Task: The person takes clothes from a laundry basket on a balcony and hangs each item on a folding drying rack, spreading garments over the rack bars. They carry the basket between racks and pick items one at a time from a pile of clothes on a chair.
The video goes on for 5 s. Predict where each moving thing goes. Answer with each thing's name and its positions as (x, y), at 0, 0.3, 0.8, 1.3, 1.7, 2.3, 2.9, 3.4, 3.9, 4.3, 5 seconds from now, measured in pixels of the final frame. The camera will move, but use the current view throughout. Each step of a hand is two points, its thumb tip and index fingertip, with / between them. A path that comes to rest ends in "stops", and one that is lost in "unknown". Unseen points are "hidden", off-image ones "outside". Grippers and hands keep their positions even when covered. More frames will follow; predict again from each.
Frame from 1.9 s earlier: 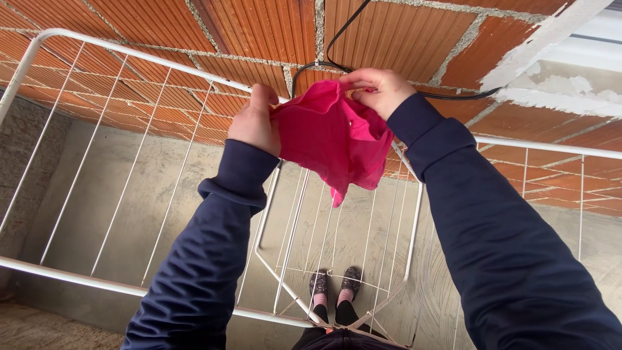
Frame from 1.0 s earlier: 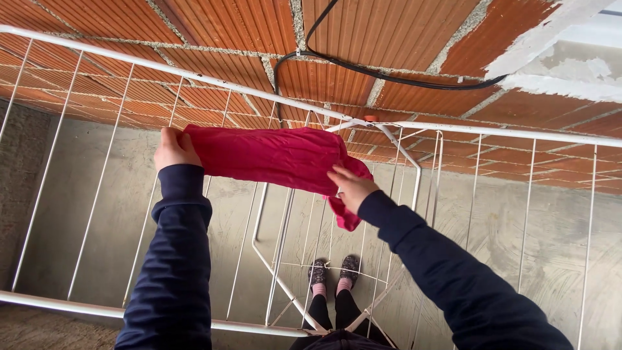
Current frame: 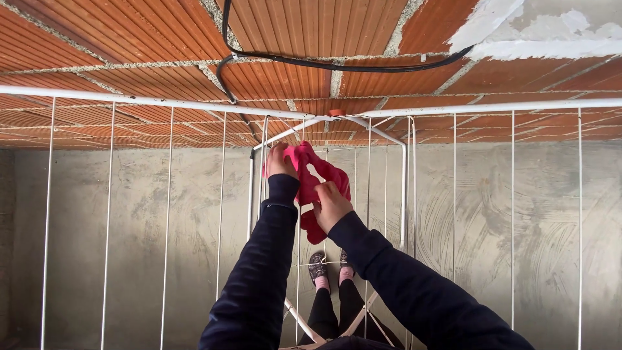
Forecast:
bright pink garment: (313, 180) (319, 175) (320, 184) (313, 169) (304, 164) (371, 173) (420, 190) (383, 183) (411, 206) (403, 225) (446, 241)
left hand: (286, 158)/(290, 149) (297, 151)/(294, 149) (294, 131)/(294, 127) (306, 195)/(296, 192) (304, 198)/(296, 201) (348, 235)/(343, 224) (371, 218)/(368, 207) (366, 214)/(364, 206) (371, 233)/(369, 234) (363, 204)/(363, 190) (485, 195)/(484, 190)
right hand: (313, 205)/(314, 194) (308, 206)/(309, 200) (327, 211)/(320, 197) (326, 157)/(322, 145) (313, 130)/(312, 126) (431, 173)/(429, 143) (554, 218)/(567, 205) (471, 225)/(485, 212) (542, 230)/(547, 227) (503, 257)/(494, 249) (527, 296)/(549, 272)

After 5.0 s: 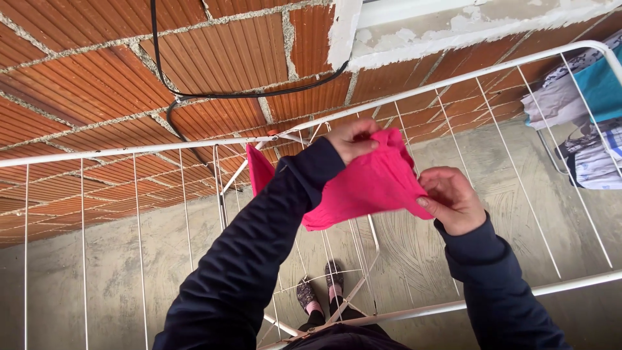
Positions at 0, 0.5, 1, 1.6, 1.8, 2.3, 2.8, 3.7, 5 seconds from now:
bright pink garment: (362, 185) (345, 150) (332, 161) (315, 169) (292, 164) (221, 159) (205, 199) (212, 196) (291, 175)
left hand: (378, 146)/(378, 144) (342, 95)/(350, 96) (325, 103)/(330, 107) (302, 98)/(305, 94) (260, 93)/(259, 95) (198, 121)/(208, 117) (113, 167)/(142, 161) (135, 170)/(158, 155) (313, 182)/(325, 175)
right hand: (417, 200)/(422, 177) (398, 203)/(390, 185) (375, 165)/(374, 139) (347, 200)/(364, 196) (311, 201)/(321, 192) (241, 211)/(225, 207) (189, 323)/(162, 314) (277, 230)/(275, 221) (315, 174)/(319, 153)

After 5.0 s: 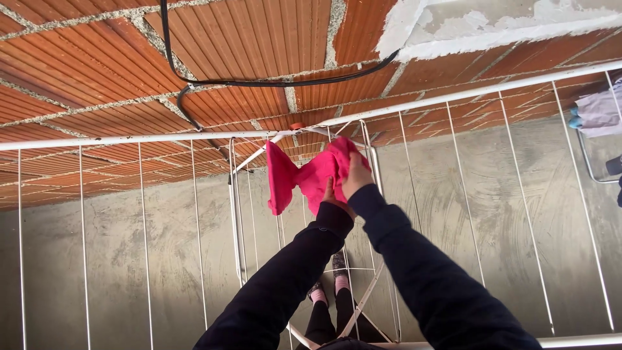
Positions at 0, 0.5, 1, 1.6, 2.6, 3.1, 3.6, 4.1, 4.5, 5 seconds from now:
bright pink garment: (313, 175) (325, 182) (326, 174) (305, 174) (311, 182) stops
left hand: (336, 186)/(351, 177) (326, 158)/(325, 154) (328, 132)/(326, 132) (272, 157)/(262, 155) (324, 259)/(315, 248) (390, 338)/(387, 311) outside outside outside outside
right hand: (341, 180)/(347, 155) (340, 189)/(351, 184) (336, 203)/(338, 199) (329, 196)/(335, 184) (357, 288)/(356, 256) outside outside outside outside outside

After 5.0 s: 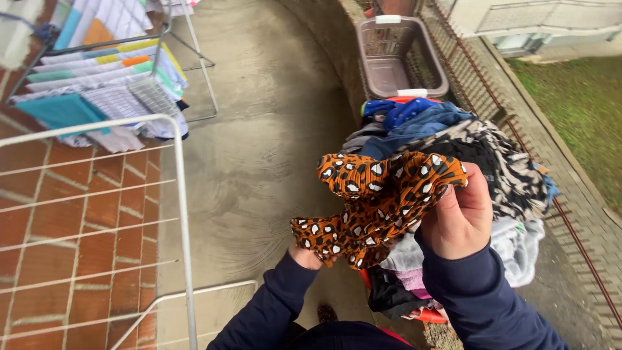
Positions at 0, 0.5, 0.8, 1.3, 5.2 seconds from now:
orange leopard-print garment: (379, 204) (259, 267) (144, 344) outside outside
left hand: (346, 256)/(353, 231) (256, 288)/(282, 270) outside/(228, 329) outside outside
right hand: (443, 182)/(436, 173) (275, 209)/(262, 209) (199, 253)/(182, 256) outside unknown

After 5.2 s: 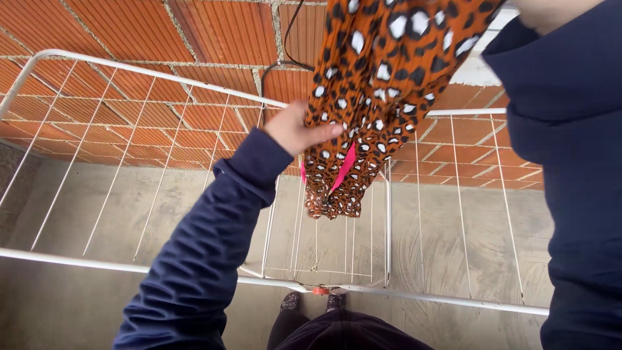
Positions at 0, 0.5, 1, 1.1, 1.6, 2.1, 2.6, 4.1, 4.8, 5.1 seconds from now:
orange leopard-print garment: (374, 92) (396, 90) (364, 172) (350, 204) (352, 245) (345, 211) (342, 194) (398, 194) (378, 183) (393, 196)
left hand: (347, 127)/(328, 112) (353, 219)/(355, 195) (352, 269)/(354, 272) (346, 275)/(346, 274) (344, 274)/(341, 265) (328, 194)/(331, 195) (310, 188)/(312, 191) (365, 213)/(354, 204) (349, 207)/(343, 209) (357, 219)/(358, 215)

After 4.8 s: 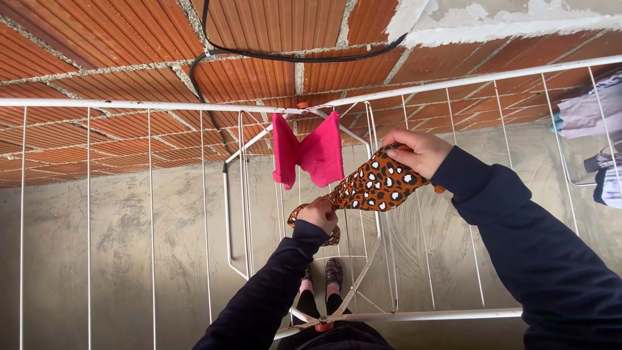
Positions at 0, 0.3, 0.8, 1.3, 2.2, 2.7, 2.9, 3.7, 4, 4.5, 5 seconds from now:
orange leopard-print garment: (364, 190) (382, 195) (374, 193) (327, 204) (326, 200) (281, 230) (270, 232) (272, 186) (260, 202) (306, 202) (317, 200)
left hand: (333, 213)/(328, 216) (345, 223)/(346, 218) (339, 195)/(341, 190) (347, 195)/(344, 195) (316, 196)/(318, 188) (235, 245)/(232, 236) (212, 234)/(203, 222) (177, 148)/(198, 150) (164, 188)/(179, 184) (275, 199)/(271, 197) (281, 191)/(273, 191)
right hand: (390, 151)/(384, 146) (429, 161)/(426, 155) (408, 183)/(411, 161) (356, 216)/(364, 210) (344, 218)/(347, 212) (305, 242)/(302, 219) (296, 249)/(293, 236) (300, 200)/(303, 198) (284, 225)/(277, 218) (285, 227)/(277, 216) (285, 220)/(286, 217)

